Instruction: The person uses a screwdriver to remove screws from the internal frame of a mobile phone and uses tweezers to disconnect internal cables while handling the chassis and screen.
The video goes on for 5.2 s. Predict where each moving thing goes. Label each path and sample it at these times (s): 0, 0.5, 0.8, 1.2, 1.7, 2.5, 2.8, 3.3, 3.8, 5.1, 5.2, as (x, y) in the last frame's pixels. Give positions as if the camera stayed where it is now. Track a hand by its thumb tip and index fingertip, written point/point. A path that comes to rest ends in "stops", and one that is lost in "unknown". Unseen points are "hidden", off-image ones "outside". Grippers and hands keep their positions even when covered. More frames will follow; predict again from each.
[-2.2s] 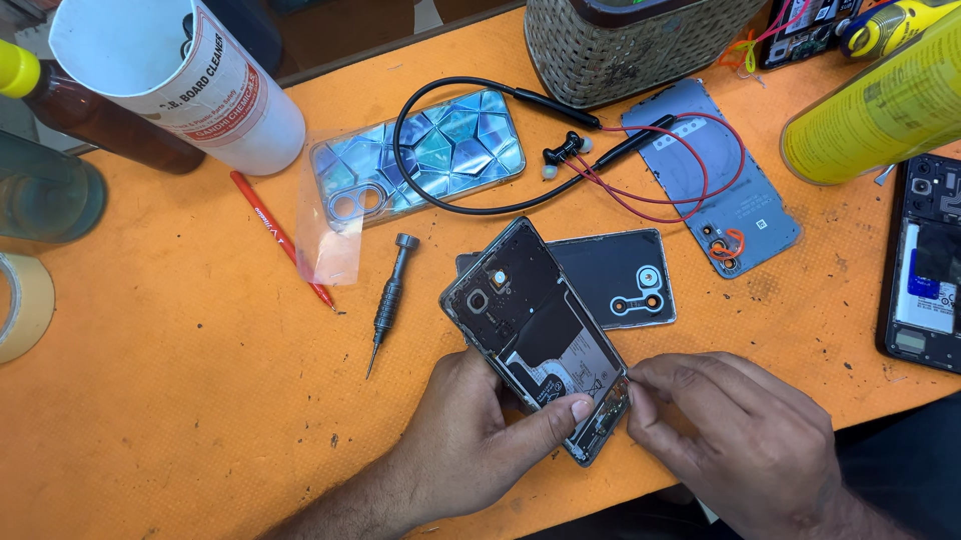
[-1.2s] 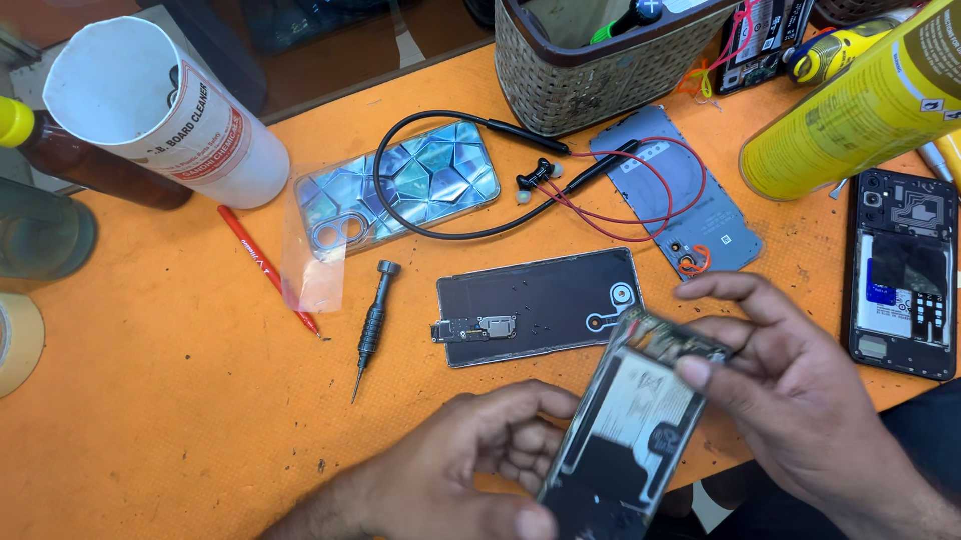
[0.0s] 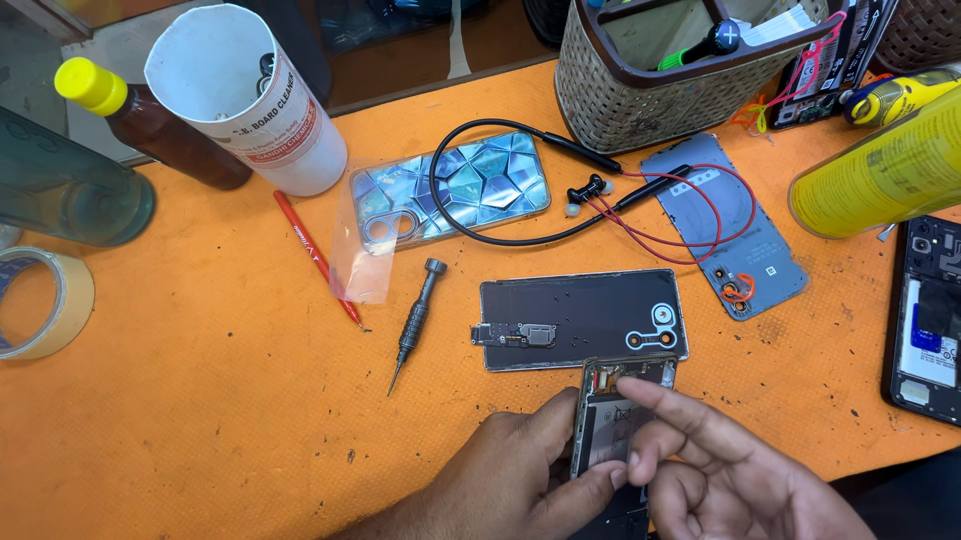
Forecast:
opened phone chassis with white battery: (619, 442) (627, 450) (641, 448) (704, 458) (672, 437) (668, 431) (665, 428) (669, 423) (658, 419) (690, 434) (690, 434)
left hand: (610, 479)/(603, 419) (624, 477)/(618, 423) (620, 481)/(632, 410) (589, 446)/(565, 430) (399, 254)/(386, 232) (467, 311)/(457, 281) (572, 444)/(576, 404) (582, 468)/(584, 431) (560, 450)/(583, 427) (564, 386)/(558, 342) (553, 374)/(548, 335)
right hand: (750, 503)/(644, 402) (693, 480)/(679, 405) (686, 439)/(709, 336) (708, 432)/(671, 380) (679, 429)/(662, 384) (650, 465)/(645, 393) (629, 472)/(623, 403) (623, 467)/(619, 419) (625, 467)/(624, 429) unknown

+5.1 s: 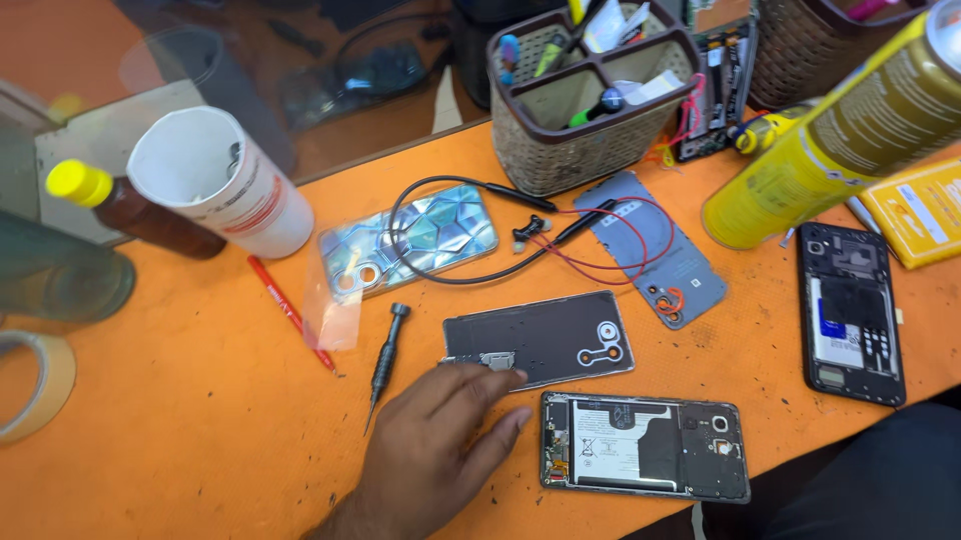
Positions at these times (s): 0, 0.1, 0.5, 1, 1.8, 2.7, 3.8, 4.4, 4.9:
opened phone chassis with white battery: (643, 447) (643, 447) (643, 447) (643, 447) (635, 465) (629, 460) (625, 460) (583, 448) (574, 443)
metal tweezers: hidden hidden (644, 476) (521, 442) (532, 443) (368, 518) (542, 457) (526, 460) (501, 458)
left hand: (522, 418)/(511, 377) (512, 408)/(504, 373) (546, 478)/(552, 444) (522, 446)/(525, 418) (519, 466)/(525, 432) (521, 481)/(525, 450) (519, 485)/(529, 453) (511, 483)/(522, 450) (494, 485)/(502, 455)

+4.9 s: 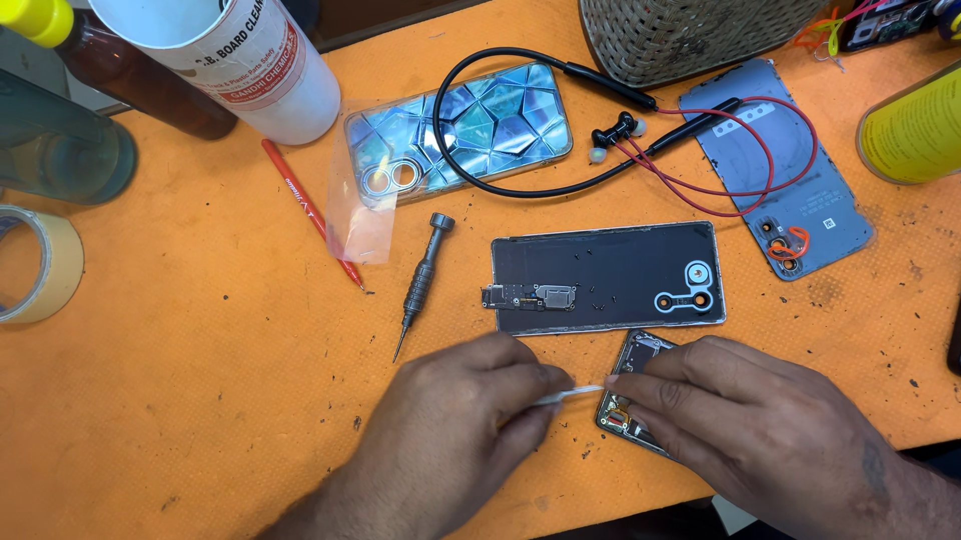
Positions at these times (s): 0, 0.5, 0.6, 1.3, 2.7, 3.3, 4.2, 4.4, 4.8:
metal tweezers: (556, 396) (596, 410) (597, 410) (589, 419) (587, 412) (431, 426) (492, 433) (494, 427) (501, 439)
left hand: (544, 424)/(557, 392) (562, 442)/(572, 406) (562, 442)/(573, 404) (563, 449)/(574, 415) (550, 440)/(570, 405) (605, 455)/(614, 436) (609, 468)/(604, 432) (587, 450)/(581, 427) (594, 450)/(582, 433)
right hand: (648, 439)/(620, 387) (646, 439)/(629, 395) (647, 443)/(629, 396) (639, 439)/(633, 407) (652, 465)/(633, 419) (656, 485)/(641, 443) (675, 450)/(656, 423) (666, 454)/(658, 423) (664, 461)/(656, 427)

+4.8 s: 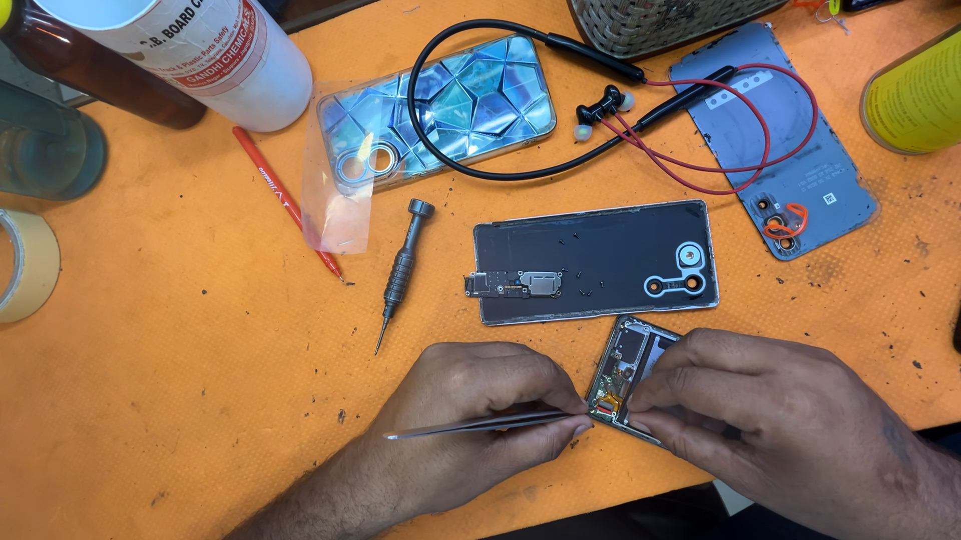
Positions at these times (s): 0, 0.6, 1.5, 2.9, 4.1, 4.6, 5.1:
opened phone chassis with white battery: (643, 375) (637, 375) (641, 374) (633, 372) (632, 370) (636, 371) (690, 396)
metal tweezers: (483, 424) (481, 402) (495, 419) (591, 416) hidden (504, 517) (417, 427)
left hand: (578, 435)/(567, 418) (578, 429)/(569, 415) (590, 437)/(578, 423) (612, 490)/(568, 435) (605, 493)/(585, 460) (573, 468)/(578, 442) (517, 371)/(528, 331)
right hand: (654, 444)/(647, 409) (651, 439)/(647, 406) (654, 440)/(646, 406) (645, 443)/(647, 414) (645, 432)/(644, 406) (645, 434)/(647, 399) (671, 457)/(712, 306)

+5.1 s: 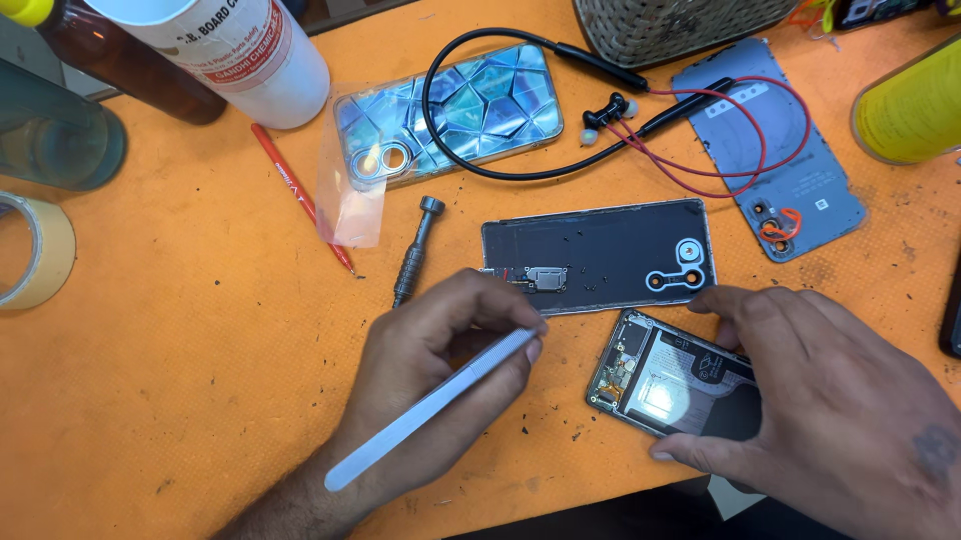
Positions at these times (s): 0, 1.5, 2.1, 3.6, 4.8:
opened phone chassis with white battery: (691, 390) (636, 405) (648, 424) (620, 415) (620, 417)
metal tweezers: (432, 408) (545, 449) (680, 339) (630, 323) (647, 327)
left hand: (529, 357)/(539, 319) (615, 489)/(616, 433) (648, 362)/(655, 330) (595, 345)/(611, 313) (599, 355)/(627, 312)
right hand: (673, 449)/(711, 304) (693, 445)/(684, 417) (719, 356)/(736, 323) (720, 402)/(667, 328) (710, 401)/(672, 337)

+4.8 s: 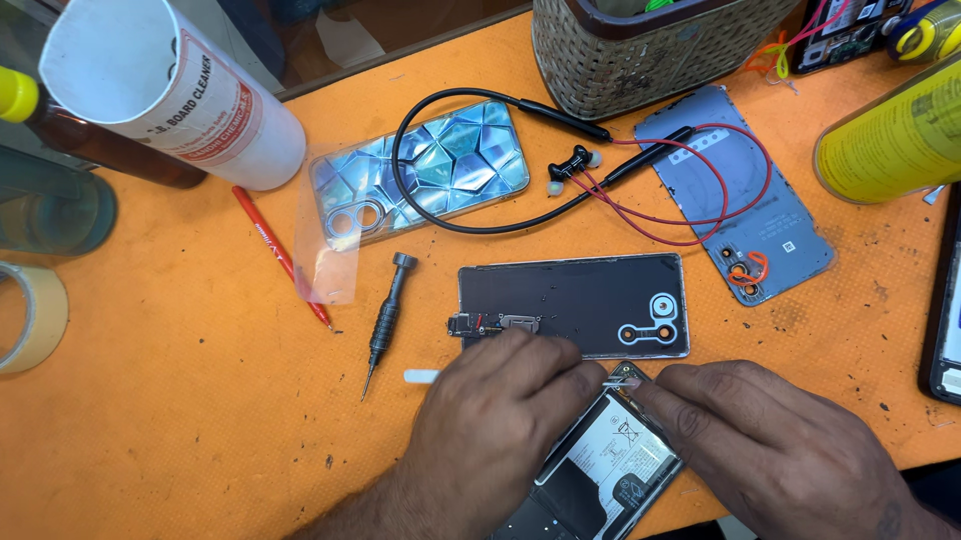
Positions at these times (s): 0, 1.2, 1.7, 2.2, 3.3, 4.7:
metal tweezers: (613, 382) (589, 502) (590, 490) (590, 488) (617, 385) (589, 396)
left hand: (567, 413)/(593, 368) (557, 525)/(578, 495) (564, 519)/(586, 487) (563, 517)/(582, 485) (617, 422)/(617, 382) (602, 454)/(579, 397)
right hand: (686, 452)/(644, 386) (655, 419)/(638, 372) (648, 415)/(639, 375) (665, 426)/(643, 367) (642, 417)/(636, 320) (725, 455)/(692, 379)

